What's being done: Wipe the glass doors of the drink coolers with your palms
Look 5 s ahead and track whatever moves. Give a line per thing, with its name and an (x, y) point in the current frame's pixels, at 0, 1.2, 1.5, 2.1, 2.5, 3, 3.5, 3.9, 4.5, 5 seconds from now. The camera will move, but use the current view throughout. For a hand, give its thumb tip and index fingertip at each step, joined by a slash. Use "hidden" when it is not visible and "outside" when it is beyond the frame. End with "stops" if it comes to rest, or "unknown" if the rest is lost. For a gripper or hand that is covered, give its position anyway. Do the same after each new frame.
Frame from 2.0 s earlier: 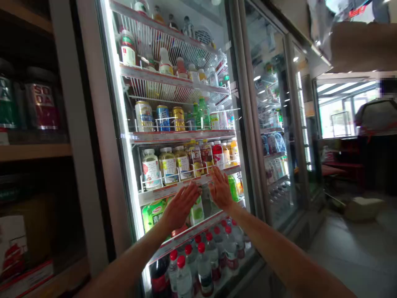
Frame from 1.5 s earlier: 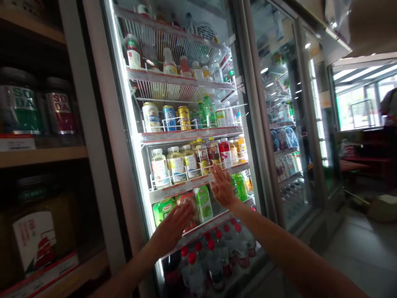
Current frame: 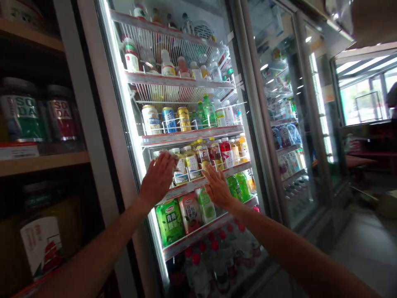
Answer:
small whitish wiping cloth: (172, 159) (191, 160) (240, 143) (245, 151) (202, 174) (192, 188) (200, 183) (229, 173) (220, 180) (233, 182)
left hand: (171, 177)/(177, 161) (176, 179)/(164, 161) (176, 179)/(164, 161) (178, 180)/(166, 162) (177, 189)/(169, 172) (177, 191)/(169, 175) (176, 196)/(170, 180) (176, 208)/(171, 192) (175, 210)/(172, 194) (178, 216)/(175, 201)
right hand: (206, 185)/(201, 172) (196, 173)/(189, 163) (237, 149)/(237, 139) (241, 156)/(243, 144) (209, 186)/(200, 177) (202, 201)/(191, 192) (203, 201)/(195, 188) (226, 187)/(225, 174) (218, 197)/(215, 184) (231, 196)/(229, 183)

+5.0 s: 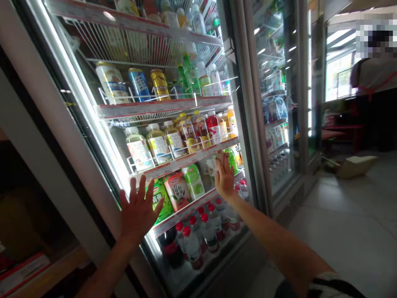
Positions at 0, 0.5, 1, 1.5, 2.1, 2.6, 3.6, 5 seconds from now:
small whitish wiping cloth: (220, 158) (228, 159) (216, 168) (217, 179) (236, 176) (237, 162) (219, 147) (194, 131)
left hand: (161, 197)/(154, 181) (163, 204)/(158, 188) (167, 206)/(160, 190) (171, 224)/(167, 208) (170, 221)/(168, 206) (172, 216)/(171, 202) (170, 201)/(168, 187) (155, 191)/(147, 173)
right hand: (218, 172)/(216, 159) (225, 173)/(223, 160) (217, 184)/(213, 172) (217, 195)/(211, 183) (232, 187)/(232, 174) (234, 172)/(232, 160) (222, 162)/(215, 150) (198, 148)/(191, 135)

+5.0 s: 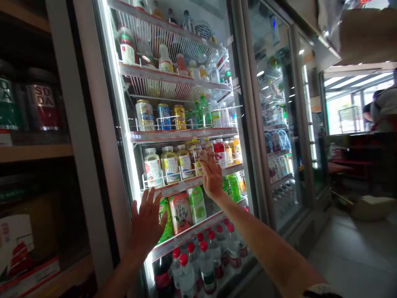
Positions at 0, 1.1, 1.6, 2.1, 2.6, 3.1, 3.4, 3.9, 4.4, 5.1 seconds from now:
small whitish wiping cloth: (204, 156) (214, 142) (200, 135) (185, 137) (186, 137) (216, 134) (151, 150) (224, 142) (225, 145) (224, 152)
left hand: (164, 209)/(162, 192) (158, 188)/(151, 170) (157, 175)/(148, 156) (158, 175)/(154, 158) (161, 175)/(154, 157) (160, 180)/(159, 164) (163, 184)/(161, 166) (165, 184)/(162, 166) (168, 186)/(165, 168) (167, 186)/(160, 170)
right hand: (206, 173)/(202, 161) (213, 154)/(208, 141) (205, 148)/(196, 138) (193, 151)/(181, 141) (191, 151)/(182, 139) (212, 145)/(209, 131) (166, 161)/(151, 155) (221, 151)/(219, 138) (223, 154)/(220, 143) (221, 164)/(218, 153)

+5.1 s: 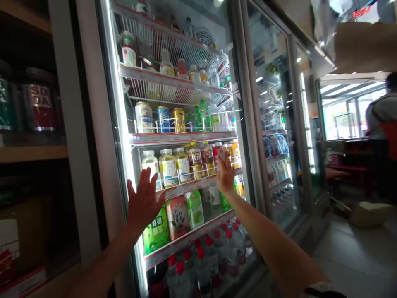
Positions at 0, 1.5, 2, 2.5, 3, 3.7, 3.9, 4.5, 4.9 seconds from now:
small whitish wiping cloth: (223, 156) (210, 173) (221, 175) (204, 188) (170, 218) (200, 200) (218, 190) (230, 189) (214, 207)
right hand: (220, 168)/(216, 157) (207, 190)/(205, 176) (218, 189)/(216, 174) (206, 202)/(198, 192) (180, 231)/(169, 226) (204, 217)/(196, 207) (217, 208)/(212, 194) (227, 204)/(225, 189) (220, 222)/(211, 211)

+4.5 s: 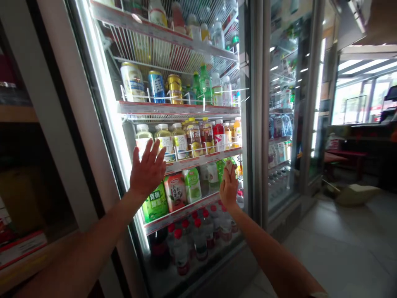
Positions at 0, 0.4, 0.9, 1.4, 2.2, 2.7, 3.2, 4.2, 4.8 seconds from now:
small whitish wiping cloth: (229, 168) (212, 184) (216, 167) (207, 149) (237, 127) (219, 116) (180, 125) (155, 118) (178, 120)
left hand: (164, 164)/(168, 147) (165, 164)/(168, 148) (164, 164)/(168, 148) (164, 164)/(167, 146) (155, 155)/(151, 134) (150, 151)/(144, 131) (143, 152)/(133, 130) (137, 151)/(127, 130) (142, 157)/(134, 136)
right hand: (224, 182)/(224, 167) (216, 198)/(208, 188) (221, 180)/(212, 170) (212, 165)/(205, 154) (234, 136)/(231, 125) (220, 129)/(212, 117) (194, 137)/(180, 129) (169, 136)/(151, 123) (186, 136)/(173, 125)

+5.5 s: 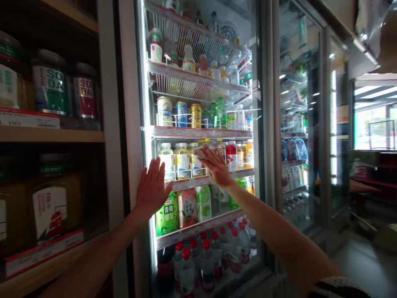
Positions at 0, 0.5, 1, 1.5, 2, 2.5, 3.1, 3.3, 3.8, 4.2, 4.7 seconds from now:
small whitish wiping cloth: (200, 153) (202, 158) (205, 166) (200, 171) (199, 186) (209, 158) (187, 192) (182, 204) (190, 200) (224, 197) (242, 194)
left hand: (171, 180)/(164, 161) (173, 187)/(167, 168) (175, 192)/(170, 175) (176, 198)/(173, 180) (176, 206)/(175, 190) (173, 213)/(175, 196) (164, 225)/(164, 206) (170, 232)/(169, 212) (177, 242)/(179, 221) (182, 243)/(184, 223) (184, 242)/(183, 224)
right hand: (209, 166)/(198, 159) (209, 170)/(199, 164) (215, 179)/(204, 171) (207, 186)/(198, 176) (207, 199)/(196, 189) (207, 174)/(204, 160) (193, 209)/(184, 198) (190, 223)/(180, 213) (195, 221)/(187, 209) (223, 219)/(219, 203) (237, 210)/(238, 194)

